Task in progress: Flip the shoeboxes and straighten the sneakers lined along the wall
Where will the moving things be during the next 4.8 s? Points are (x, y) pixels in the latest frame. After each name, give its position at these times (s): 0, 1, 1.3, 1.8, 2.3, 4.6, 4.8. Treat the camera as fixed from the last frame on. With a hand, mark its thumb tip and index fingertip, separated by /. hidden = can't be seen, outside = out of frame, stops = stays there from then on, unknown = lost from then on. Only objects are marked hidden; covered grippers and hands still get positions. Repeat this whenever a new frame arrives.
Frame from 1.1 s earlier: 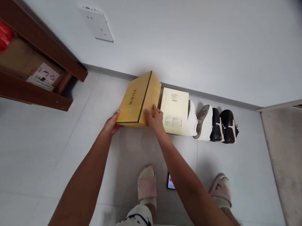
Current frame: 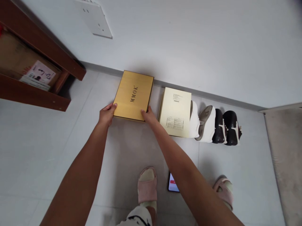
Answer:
cream shoebox: (175, 112) (174, 111) (172, 111) (172, 111) (171, 112) (168, 103) (168, 102)
right hand: (141, 110)/(144, 105) (183, 122)/(185, 118) (180, 124)/(184, 119) (180, 122)/(183, 118) (181, 124)/(182, 120) (177, 116)/(177, 112) (191, 122)/(189, 117)

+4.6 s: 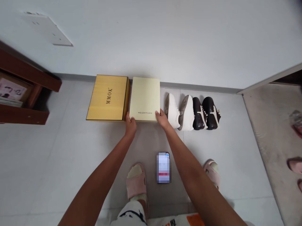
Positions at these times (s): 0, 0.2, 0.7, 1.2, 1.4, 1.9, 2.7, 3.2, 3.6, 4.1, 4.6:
white sneaker: (172, 110) (172, 110) (174, 110) (170, 107) (171, 103) (169, 100) stops
white sneaker: (186, 113) (186, 113) (187, 112) (186, 110) (188, 108) (182, 101) stops
black sneaker with white stripe: (199, 114) (199, 114) (199, 114) (199, 114) (199, 114) (199, 114) (199, 114) (195, 112) (194, 106) (194, 102) (194, 102)
black sneaker with white stripe: (211, 113) (211, 113) (211, 113) (211, 113) (211, 113) (211, 113) (210, 109) (207, 112) (210, 106) (207, 101) (206, 102)
left hand: (133, 117)/(128, 111) (140, 122)/(131, 114) (181, 130)/(184, 126) (176, 122)/(177, 124) (175, 116)/(175, 116) (171, 115)/(170, 114) (183, 116)/(186, 114) (207, 128)/(205, 128) (200, 119)/(200, 118) (200, 116)/(198, 115) (200, 116)/(198, 115)
right hand: (155, 110)/(156, 107) (168, 113)/(168, 110) (185, 132)/(188, 126) (182, 126)/(186, 123) (183, 123)/(185, 119) (180, 116)/(180, 113) (206, 119)/(203, 115) (208, 128)/(211, 126) (212, 122)/(213, 119) (210, 116)/(209, 112) (209, 116)/(208, 112)

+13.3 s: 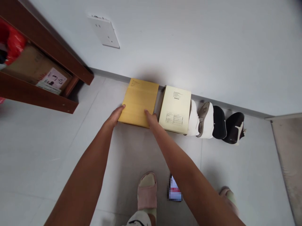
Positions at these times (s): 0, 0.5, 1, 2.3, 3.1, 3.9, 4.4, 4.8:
yellow MMOK shoebox: (139, 103) (139, 102) (135, 101) (146, 100) (136, 100) stops
left hand: (125, 105)/(127, 107) (123, 105)/(128, 109) (114, 108)/(116, 108) (131, 118)/(131, 118) (118, 112)/(117, 109) (119, 111)/(117, 108) (141, 105)/(137, 98) (161, 115)/(157, 111)
right hand: (145, 110)/(150, 113) (145, 111)/(148, 114) (145, 112)/(150, 111) (152, 113)/(155, 103) (140, 113)/(145, 108) (144, 117)/(144, 110) (174, 117)/(176, 113) unknown

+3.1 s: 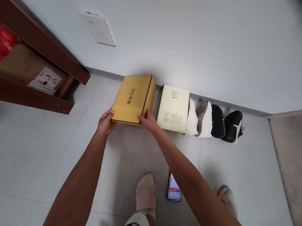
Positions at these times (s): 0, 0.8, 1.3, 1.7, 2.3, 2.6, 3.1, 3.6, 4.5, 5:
cream shoebox: (174, 109) (174, 109) (174, 109) (173, 108) (169, 111) (169, 111) (169, 111) (167, 108) (174, 108) (170, 110)
left hand: (115, 112)/(114, 109) (116, 111)/(114, 108) (138, 105)/(134, 98) (159, 115)/(155, 111) (151, 120)/(156, 121) (156, 121)/(157, 122) (153, 122)/(151, 121) (161, 120)/(157, 116) unknown
right hand: (137, 113)/(142, 108) (142, 117)/(142, 110) (172, 117)/(175, 112) unknown

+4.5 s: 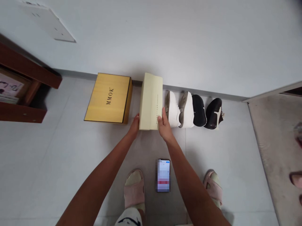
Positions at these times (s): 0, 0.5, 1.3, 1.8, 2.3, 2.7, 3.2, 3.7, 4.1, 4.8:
right hand: (159, 116)/(163, 107) (163, 116)/(161, 113) (158, 117)/(159, 111) (161, 120)/(161, 115) (191, 125)/(193, 122) (187, 128)/(192, 121) (183, 125)/(187, 124) (186, 121)/(188, 119) (180, 121)/(180, 118) (203, 122)/(202, 120)

